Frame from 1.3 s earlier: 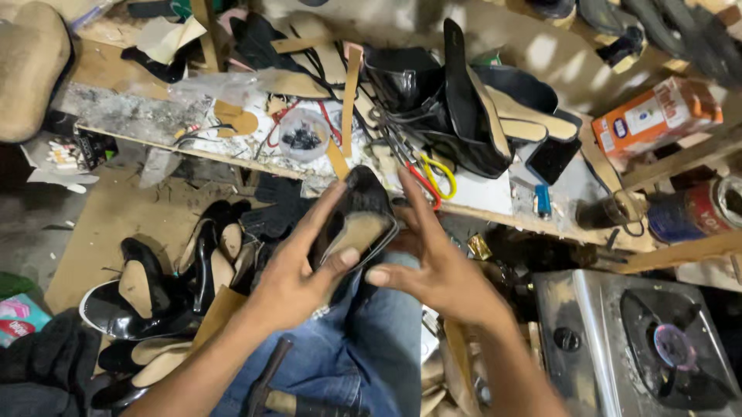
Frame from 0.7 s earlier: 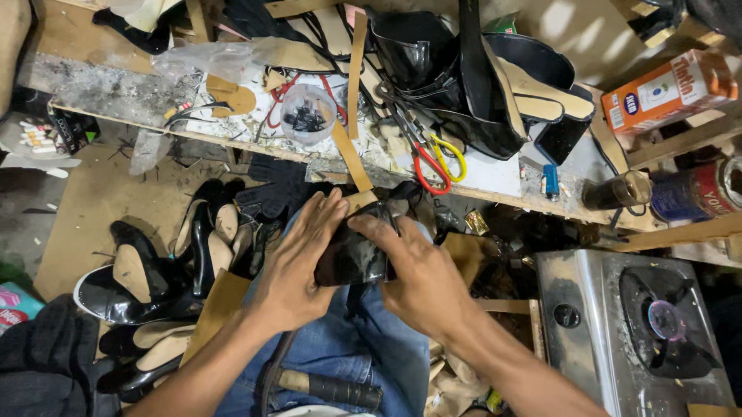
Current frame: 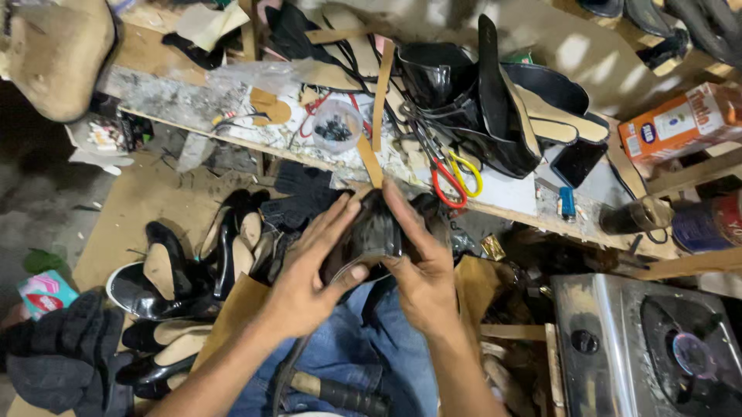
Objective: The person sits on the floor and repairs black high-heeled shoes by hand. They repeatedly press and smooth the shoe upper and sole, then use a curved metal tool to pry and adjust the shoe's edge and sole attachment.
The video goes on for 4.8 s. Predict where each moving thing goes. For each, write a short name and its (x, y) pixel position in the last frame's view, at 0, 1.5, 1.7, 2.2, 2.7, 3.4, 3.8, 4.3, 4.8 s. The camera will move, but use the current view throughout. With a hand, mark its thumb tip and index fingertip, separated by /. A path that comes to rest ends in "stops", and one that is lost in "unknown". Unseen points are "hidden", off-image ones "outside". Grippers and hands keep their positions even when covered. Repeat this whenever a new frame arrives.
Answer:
black patent shoe on a last: (369, 237) (325, 244) (329, 240) (373, 259) (388, 318) (346, 296) (351, 294) (383, 291) (662, 370)
left hand: (369, 268)/(355, 202) (337, 258)/(340, 202) (344, 250)/(342, 192) (375, 295)/(373, 216) (374, 304)/(376, 279) (339, 257)/(347, 246) (343, 253)/(356, 246) (360, 233)/(380, 228) (313, 238)/(318, 235)
right hand: (379, 252)/(388, 188) (347, 272)/(360, 277) (352, 269)/(362, 273) (394, 286)/(404, 233) (444, 327)/(422, 278) (400, 331)/(373, 277) (416, 308)/(396, 253) (421, 300)/(355, 299) (683, 409)/(636, 367)

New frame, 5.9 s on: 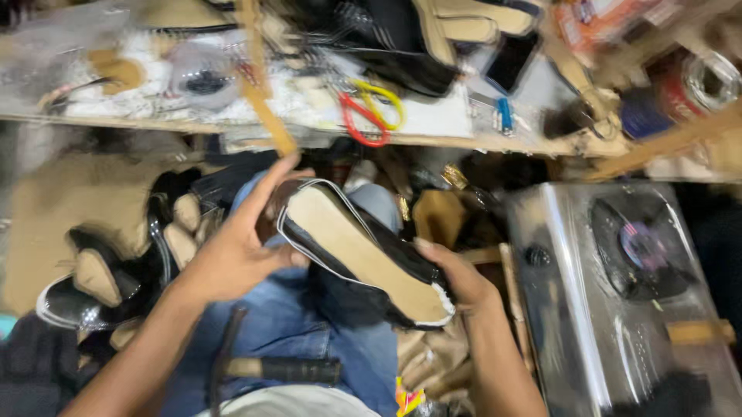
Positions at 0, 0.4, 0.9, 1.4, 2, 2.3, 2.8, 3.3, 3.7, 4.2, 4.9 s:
black patent shoe on a last: (362, 255) (209, 218) (210, 211) (205, 208) (220, 219) (218, 211) (215, 228) (197, 219) (205, 212) (191, 213) (227, 201)
metal lasting pincers: (311, 59) (311, 59) (311, 59) (311, 59) (311, 59) (311, 59) (311, 59) (314, 60) (313, 55) (334, 76) (280, 222)
left hand: (304, 265)/(288, 165) (193, 256)/(161, 187) (193, 248)/(198, 216) (204, 236)/(146, 134) (198, 212)/(157, 152) (199, 203)/(160, 144) (202, 198)/(146, 160) (170, 199)/(108, 175) (179, 175)/(131, 162) (167, 171)/(116, 158) (251, 196)/(218, 167)
right hand: (424, 242)/(400, 255) (255, 252)/(246, 198) (223, 253)/(230, 223) (228, 241)/(237, 231) (242, 231)/(247, 192) (248, 246)/(261, 201) (249, 244)/(255, 217) (324, 93)/(333, 68) (331, 72)/(336, 59) (338, 101)/(357, 91) (288, 247)/(302, 236)

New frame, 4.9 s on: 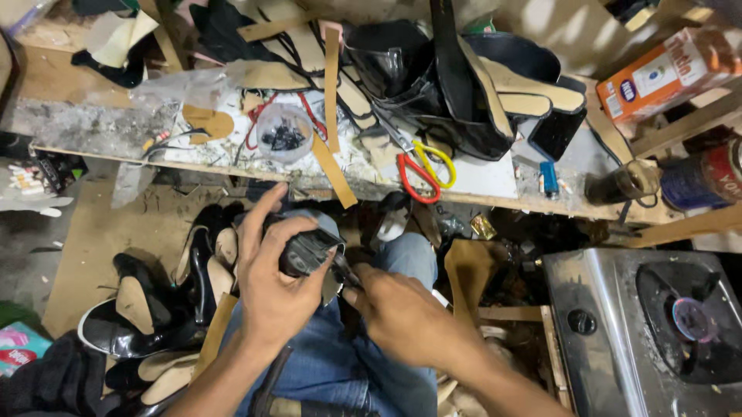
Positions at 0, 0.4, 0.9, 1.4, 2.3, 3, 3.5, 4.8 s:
black patent shoe on a last: (311, 255) (288, 255) (285, 261) (292, 266) (286, 257) (288, 285) (280, 280) (451, 297)
metal lasting pincers: (344, 273) (335, 248) (403, 141) stops
left hand: (329, 250)/(309, 225) (262, 217)/(233, 204) (267, 225)/(220, 193) (284, 232)/(241, 190) (304, 238)/(256, 193) (282, 247)/(231, 209) (286, 240)/(233, 207) (342, 271)/(353, 259)
right hand: (353, 299)/(364, 288) (341, 269)/(346, 242) (297, 255)/(301, 208) (320, 246)/(325, 242) (284, 330)/(315, 231) (325, 287)/(322, 259) (301, 342)/(312, 275) (491, 326)/(438, 301)

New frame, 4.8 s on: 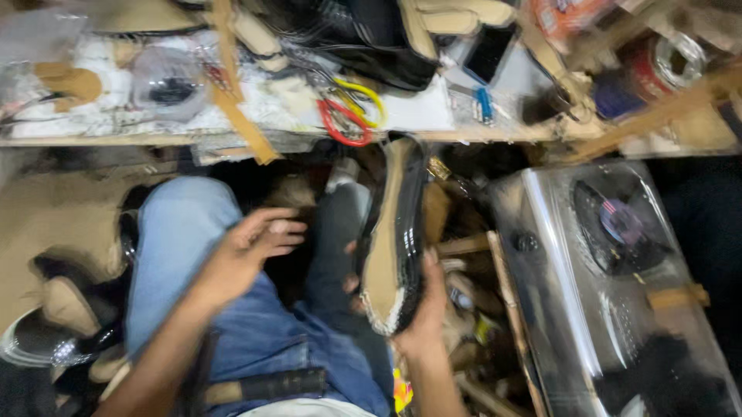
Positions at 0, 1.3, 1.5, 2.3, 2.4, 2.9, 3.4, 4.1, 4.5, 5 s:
black patent shoe on a last: (392, 237) (341, 239) (305, 219) (370, 274) (366, 272) (328, 237) (232, 233) (229, 218) stops
left hand: (280, 230)/(293, 217) (266, 145)/(311, 153) (260, 173)/(262, 174) (362, 272)/(363, 252) (357, 268)/(360, 252) (285, 215)/(298, 214) (182, 226)/(196, 201) (189, 212)/(196, 181) (191, 220)/(194, 180) (205, 225)/(201, 179)
right hand: (433, 258)/(380, 243) (385, 242)/(361, 239) (307, 262)/(321, 197) (368, 290)/(375, 254) (362, 286)/(373, 254) (344, 212)/(366, 152) (260, 267)/(235, 191) (249, 257)/(233, 174) stops

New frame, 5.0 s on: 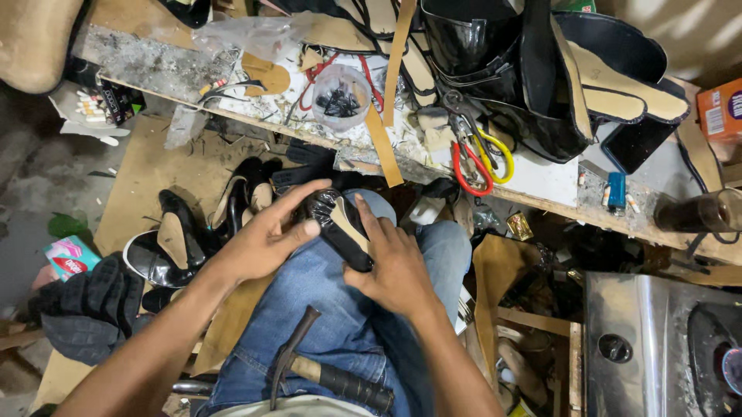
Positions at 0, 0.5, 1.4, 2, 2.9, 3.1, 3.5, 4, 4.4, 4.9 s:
black patent shoe on a last: (342, 229) (347, 233) (320, 355) (330, 344) (318, 345) (317, 349) (318, 354) (334, 353) (339, 353) (342, 352)
left hand: (320, 231)/(329, 188) (331, 198)/(343, 178) (350, 235)/(357, 250) (364, 227)/(365, 245) (339, 225)/(353, 246) (347, 228)/(357, 248) (347, 232)/(357, 246) (374, 235)/(380, 251) (380, 240)/(388, 253) (378, 241)/(386, 253)
right hand: (344, 274)/(360, 196) (326, 276)/(373, 199) (378, 279)/(369, 257) (383, 290)/(381, 265) (372, 302)/(364, 264) (387, 315)/(369, 276) (375, 277)/(363, 253) (393, 291)/(379, 265) (399, 303)/(388, 269) (396, 312)/(386, 272)

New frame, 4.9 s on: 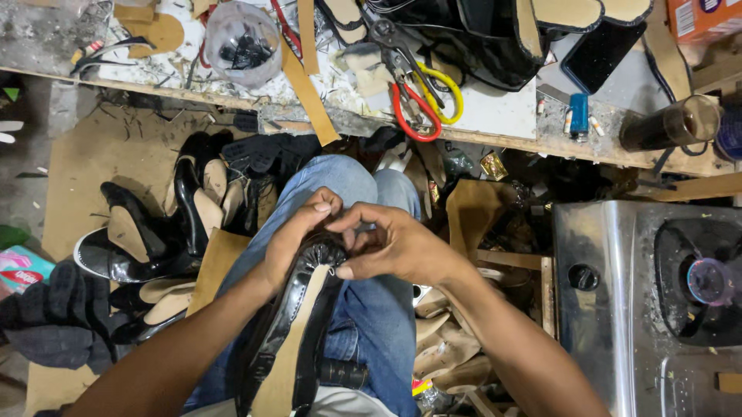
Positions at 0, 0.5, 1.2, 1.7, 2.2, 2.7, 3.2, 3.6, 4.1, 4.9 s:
black patent shoe on a last: (296, 327) (296, 306) (366, 240) (360, 230) (351, 221) (355, 223) (357, 222) (349, 223) (352, 226) (358, 230)
cobbler's hammer with wrapped handle: (334, 373) (334, 373) (275, 347) (448, 287) (361, 229) (358, 228) (351, 255) (378, 254) (344, 227) (429, 266)
left hand: (321, 204)/(333, 216) (306, 173)/(325, 194) (327, 237)/(328, 195) (323, 234)/(318, 191) (325, 240)/(318, 186) (324, 238)/(321, 183) (318, 245)/(314, 184) (312, 236)/(308, 186) (307, 230)/(303, 191) (358, 257)/(383, 203)
right hand: (349, 277)/(334, 236) (323, 252)/(341, 204) (281, 359)/(284, 328) (405, 327)/(345, 309) (358, 230)/(351, 231) (359, 237)/(369, 258) (350, 256)/(342, 244) (375, 256)/(359, 257) (353, 244)/(348, 253) (417, 275)/(405, 287)

